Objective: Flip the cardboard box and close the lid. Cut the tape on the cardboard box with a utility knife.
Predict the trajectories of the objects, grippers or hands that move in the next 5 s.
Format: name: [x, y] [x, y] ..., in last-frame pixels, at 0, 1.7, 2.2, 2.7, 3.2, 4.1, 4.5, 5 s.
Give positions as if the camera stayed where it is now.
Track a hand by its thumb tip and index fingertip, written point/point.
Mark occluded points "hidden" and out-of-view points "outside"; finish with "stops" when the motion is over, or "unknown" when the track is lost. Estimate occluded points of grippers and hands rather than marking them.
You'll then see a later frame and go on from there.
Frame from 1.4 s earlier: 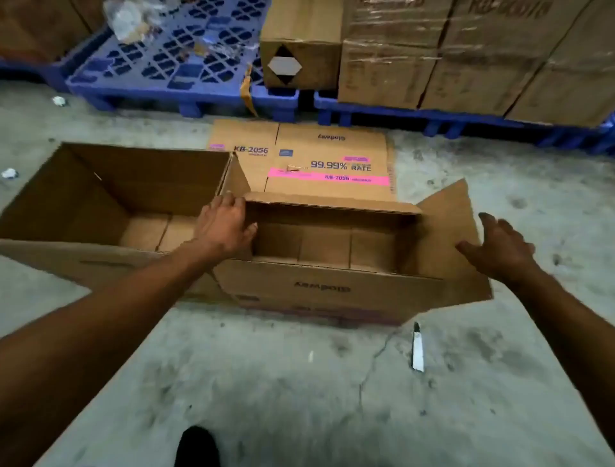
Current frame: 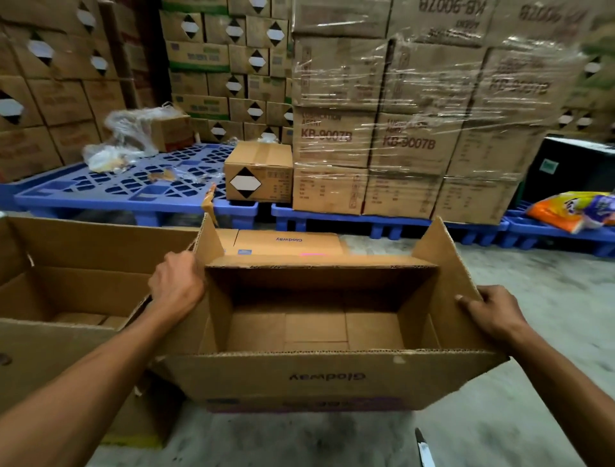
cardboard box with pink stripe: [322, 323] [318, 300] [329, 289] [299, 318] [309, 330] [314, 331] [305, 320] [316, 317]
white-handled utility knife: [424, 450] [424, 450] [424, 450] [424, 450] [424, 450] [429, 439] [466, 330] [440, 283]
left hand: [201, 265]/[196, 268] [133, 396]/[153, 397] [167, 329]/[179, 326] [164, 401]/[166, 373] [156, 411]/[161, 381] [407, 312]/[390, 283] [415, 280]/[397, 261] [410, 279]/[402, 259]
right hand: [457, 292]/[459, 296] [438, 395]/[438, 401] [437, 411]/[437, 433] [427, 442]/[416, 456] [419, 448]/[412, 442] [431, 457]/[429, 441] [468, 324]/[456, 335] [442, 278]/[447, 296]

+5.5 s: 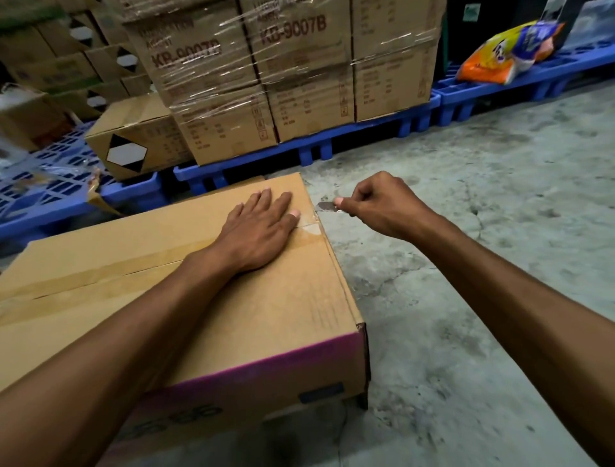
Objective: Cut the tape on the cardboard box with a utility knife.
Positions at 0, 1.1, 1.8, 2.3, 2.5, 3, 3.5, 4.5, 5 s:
cardboard box with pink stripe: [187, 308] [186, 310] [172, 321] [177, 324] [186, 322] [202, 338] [260, 259] [317, 205] [291, 270]
white-handled utility knife: [332, 206] [333, 228] [338, 192] [287, 234] [305, 218] [403, 256] [394, 66] [292, 21] [194, 149]
left hand: [295, 210]/[289, 186] [298, 210]/[291, 186] [288, 232]/[296, 218] [159, 244]/[150, 218] [185, 239]/[172, 212] [212, 225]/[184, 243] [188, 156]/[162, 190] [183, 148]/[160, 159] [139, 229]/[121, 231]
right hand: [333, 195]/[348, 214] [338, 221]/[352, 236] [352, 181]/[370, 212] [292, 250]/[326, 253] [306, 237]/[336, 236] [393, 247]/[440, 287] [368, 97]/[395, 83] [306, 63]/[328, 79] [229, 171]/[246, 156]

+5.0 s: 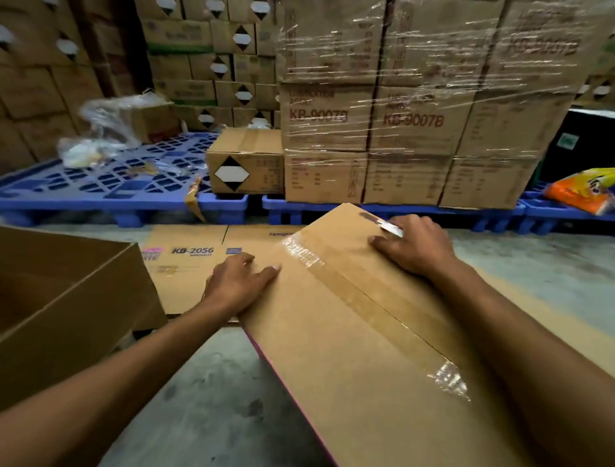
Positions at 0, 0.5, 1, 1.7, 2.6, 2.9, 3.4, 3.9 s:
cardboard box with pink stripe: [404, 347] [384, 334] [375, 331] [369, 340] [386, 355] [385, 357] [408, 364] [391, 364]
white-handled utility knife: [386, 226] [381, 236] [305, 238] [298, 239] [319, 256] [330, 265] [350, 271] [358, 309]
left hand: [280, 262]/[255, 254] [300, 252]/[280, 244] [298, 252]/[279, 244] [299, 252]/[280, 248] [291, 253]/[289, 259] [285, 250]/[285, 257] [286, 243]/[284, 251] [245, 244]/[242, 252]
right hand: [369, 237]/[381, 227] [372, 209]/[385, 235] [305, 236]/[314, 239] [302, 234]/[301, 231] [322, 250]/[324, 244] [332, 258]/[333, 252] [350, 269]/[361, 275] [352, 308]/[373, 321]

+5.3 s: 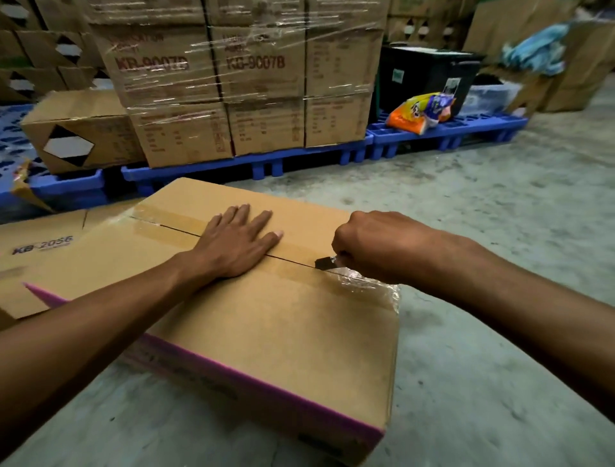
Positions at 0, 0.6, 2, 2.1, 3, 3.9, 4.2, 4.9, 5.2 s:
cardboard box with pink stripe: [235, 303] [234, 296] [242, 296] [241, 297] [242, 297] [248, 297] [252, 296] stops
white-handled utility knife: [332, 262] [365, 271] [425, 260] [411, 263] [398, 280] [398, 286] [411, 291] [434, 278] [422, 280]
left hand: [277, 232]/[269, 206] [278, 232]/[271, 206] [337, 246]/[333, 217] [337, 245]/[333, 217] [338, 247]/[332, 217] [340, 250]/[331, 217] [341, 250]/[332, 218] [342, 241]/[333, 217] [352, 245]/[337, 217]
right hand: [334, 252]/[344, 251] [373, 254]/[392, 261] [431, 259]/[440, 266] [419, 256]/[435, 267] [408, 266]/[423, 277] [409, 287]/[432, 296] [424, 297]/[449, 307] [436, 272]/[439, 300] [426, 276]/[433, 306]

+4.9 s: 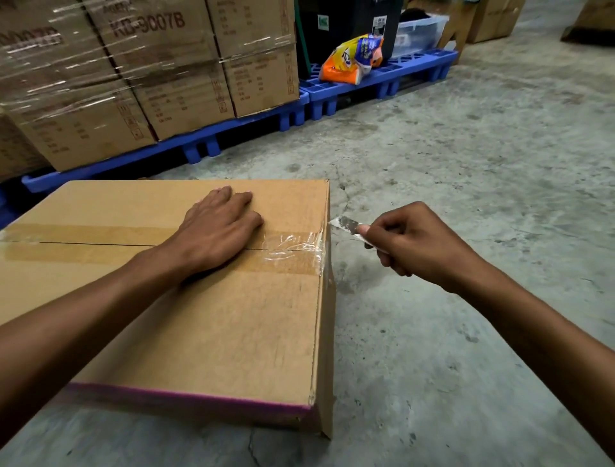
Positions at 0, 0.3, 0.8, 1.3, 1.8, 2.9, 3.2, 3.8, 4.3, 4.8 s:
cardboard box with pink stripe: [173, 294] [176, 295] [177, 294] [175, 295] [168, 295] [153, 301] [145, 302] [185, 295] [162, 300] [135, 329]
white-handled utility knife: [357, 230] [347, 235] [342, 246] [340, 263] [331, 253] [352, 337] [355, 329] [112, 226] [5, 418] outside
left hand: [262, 211]/[252, 187] [273, 213]/[257, 186] [282, 215]/[258, 187] [280, 215]/[256, 186] [281, 220]/[281, 206] [271, 229]/[269, 203] [266, 228]/[264, 201] [76, 281]/[56, 243] outside outside
right hand: [358, 224]/[366, 251] [350, 229]/[362, 259] [345, 244]/[360, 266] [342, 258]/[355, 280] [331, 248]/[343, 273] [358, 344]/[358, 343] [354, 330]/[357, 335] [99, 210]/[111, 214] outside outside

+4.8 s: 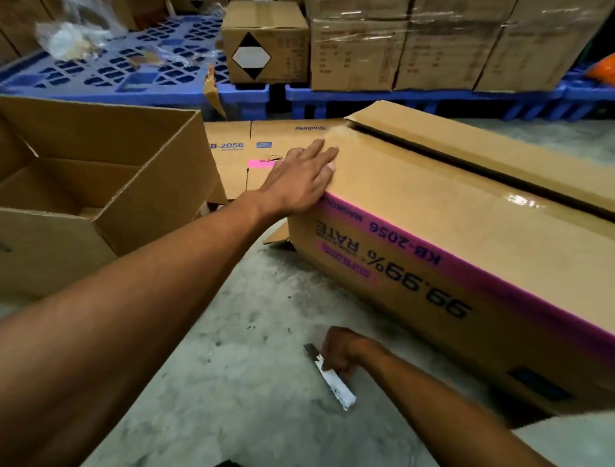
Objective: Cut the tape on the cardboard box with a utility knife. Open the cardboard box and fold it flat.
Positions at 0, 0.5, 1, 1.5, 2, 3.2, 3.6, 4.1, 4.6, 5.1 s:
cardboard box with pink stripe: [442, 241] [461, 247] [479, 230] [533, 211] [467, 219] [452, 156] outside [444, 195] [398, 242] [432, 187]
white-handled utility knife: [332, 378] hidden hidden hidden hidden hidden hidden hidden [320, 372] [320, 372]
left hand: [331, 165]/[335, 144] [346, 134]/[335, 111] [338, 69]/[327, 106] [296, 91]/[292, 104] [393, 190]/[389, 163] [316, 62]/[313, 77] outside [341, 162]/[345, 151] [320, 241]/[316, 238] [351, 166]/[343, 165]
right hand: [323, 366]/[336, 365] [402, 197]/[390, 210] outside outside [560, 261]/[509, 239] outside/[610, 122] outside [566, 233]/[549, 219] [438, 301]/[446, 331] [497, 217]/[497, 219]

